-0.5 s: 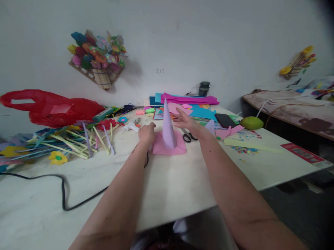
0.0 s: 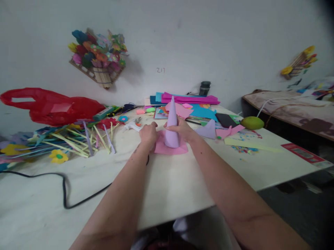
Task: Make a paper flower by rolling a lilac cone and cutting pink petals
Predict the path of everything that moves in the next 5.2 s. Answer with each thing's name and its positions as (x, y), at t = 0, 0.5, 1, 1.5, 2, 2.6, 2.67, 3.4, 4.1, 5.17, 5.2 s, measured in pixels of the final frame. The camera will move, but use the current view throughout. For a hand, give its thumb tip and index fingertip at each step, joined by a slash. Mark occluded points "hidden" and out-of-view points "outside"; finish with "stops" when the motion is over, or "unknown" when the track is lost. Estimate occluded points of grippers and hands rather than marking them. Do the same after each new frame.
lilac paper cone: (172, 128) (174, 127) (170, 127) (168, 127) (168, 127) (167, 127) (167, 127) (167, 127) (168, 128) (165, 128) (165, 129)
left hand: (155, 132)/(156, 126) (158, 133)/(157, 130) (158, 132)/(156, 127) (157, 131)/(158, 126) (157, 130)/(159, 127) (158, 122)/(162, 120) (158, 118)/(163, 119) (175, 114)/(172, 114) (176, 116)/(173, 123) (173, 124)/(169, 122) (173, 124)/(169, 122)
right hand: (166, 128)/(166, 120) (168, 125)/(169, 119) (162, 128)/(165, 121) (158, 130)/(163, 124) (159, 128)/(164, 124) (159, 129)/(163, 123) (159, 130)/(163, 122) (159, 134)/(160, 125) (172, 123)/(175, 128) (171, 129)/(175, 134) (172, 129)/(175, 134)

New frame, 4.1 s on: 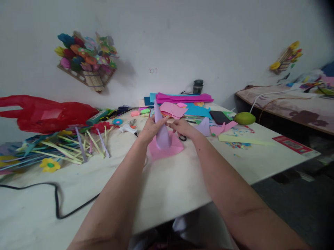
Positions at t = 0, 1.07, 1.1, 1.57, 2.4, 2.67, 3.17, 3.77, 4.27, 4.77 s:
lilac paper cone: (161, 128) (158, 129) (158, 130) (157, 130) (144, 126) (142, 126) (147, 127) (147, 127) (157, 121) (162, 121)
pink paper square with a centre hole: (164, 148) (165, 147) (165, 147) (166, 145) (168, 141) (168, 140) (170, 139) (169, 143) stops
left hand: (168, 117)/(166, 124) (166, 125)/(162, 123) (165, 125)/(162, 123) (160, 125)/(156, 122) (144, 114)/(140, 114) (142, 113)/(137, 113) (143, 114)/(140, 115) (142, 112)/(139, 115) (160, 111)/(156, 112) (165, 114)/(163, 114)
right hand: (166, 123)/(170, 129) (166, 129)/(170, 134) (166, 129)/(170, 134) (169, 132)/(169, 133) (168, 130)/(169, 131) (167, 129)/(171, 131) (171, 128)/(172, 131) (164, 121)/(162, 122) (160, 136)/(158, 127) (160, 134)/(159, 121)

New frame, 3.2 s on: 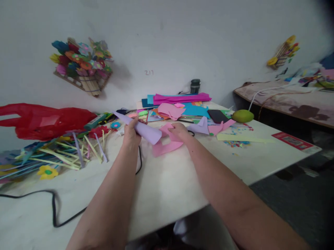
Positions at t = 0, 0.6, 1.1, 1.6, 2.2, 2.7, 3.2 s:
lilac paper cone: (144, 130) (144, 129) (153, 124) (159, 123) (161, 124) (162, 125) (161, 127)
left hand: (139, 117)/(136, 118) (137, 115)/(135, 118) (155, 113)/(152, 115) (160, 116)/(159, 116) (150, 117)/(150, 123) (154, 117)/(155, 124) (161, 118)/(159, 120)
right hand: (168, 129)/(170, 132) (161, 123)/(160, 124) (157, 138)/(155, 129) (157, 136)/(156, 123) (157, 138)/(158, 124) (156, 138)/(157, 125) (156, 141)/(156, 132)

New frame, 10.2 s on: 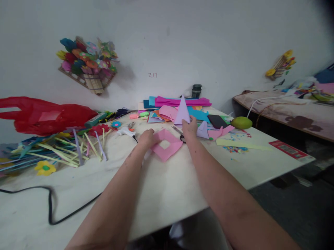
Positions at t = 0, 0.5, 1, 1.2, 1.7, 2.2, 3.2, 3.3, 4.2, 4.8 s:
lilac paper cone: (183, 113) (183, 120) (187, 123) stops
pink paper square with a centre hole: (165, 144) (162, 136) (160, 128) (160, 130) (157, 128) (157, 128) (158, 129) (159, 129) (159, 128) (156, 131)
left hand: (160, 140)/(155, 133) (159, 129)/(157, 129) (154, 123)/(152, 122) (156, 125)/(154, 124) (154, 121)/(153, 125) (152, 117)/(157, 122) (150, 122)/(154, 124) (149, 122)/(153, 123) (148, 123)/(151, 125) (156, 128)/(154, 126)
right hand: (183, 120)/(186, 113) (183, 123)/(186, 117) (170, 122)/(170, 116) (169, 124)/(169, 116) (167, 118)/(159, 120) (158, 131)/(157, 123) unknown

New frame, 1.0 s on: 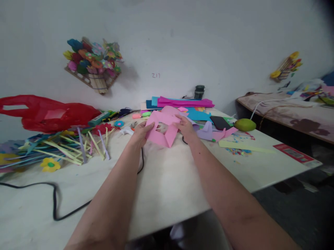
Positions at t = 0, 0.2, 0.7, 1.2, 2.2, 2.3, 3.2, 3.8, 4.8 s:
left hand: (157, 123)/(155, 122) (159, 125)/(156, 124) (157, 121)/(155, 124) (155, 117)/(159, 122) (152, 122)/(156, 124) (152, 122)/(156, 123) (151, 123)/(153, 125) (159, 128)/(157, 126) (160, 132)/(161, 127)
right hand: (173, 122)/(173, 116) (172, 124)/(171, 116) (170, 118)/(162, 120) (161, 131)/(159, 123) unknown

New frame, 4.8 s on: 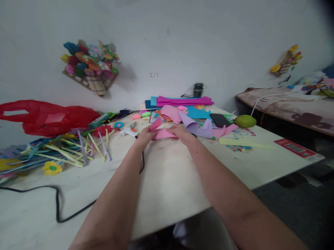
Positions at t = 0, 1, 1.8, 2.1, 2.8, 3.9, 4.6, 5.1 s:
pink paper square with a centre hole: (161, 132) (158, 131) (159, 130) (164, 132) (165, 133) (162, 129) (156, 127) (155, 127)
left hand: (159, 132)/(160, 126) (156, 123)/(157, 128) (159, 131)/(155, 125) (157, 134)/(161, 128) (164, 134)/(164, 124) (154, 120)/(157, 125) (161, 127)/(160, 130) (161, 127)/(160, 131)

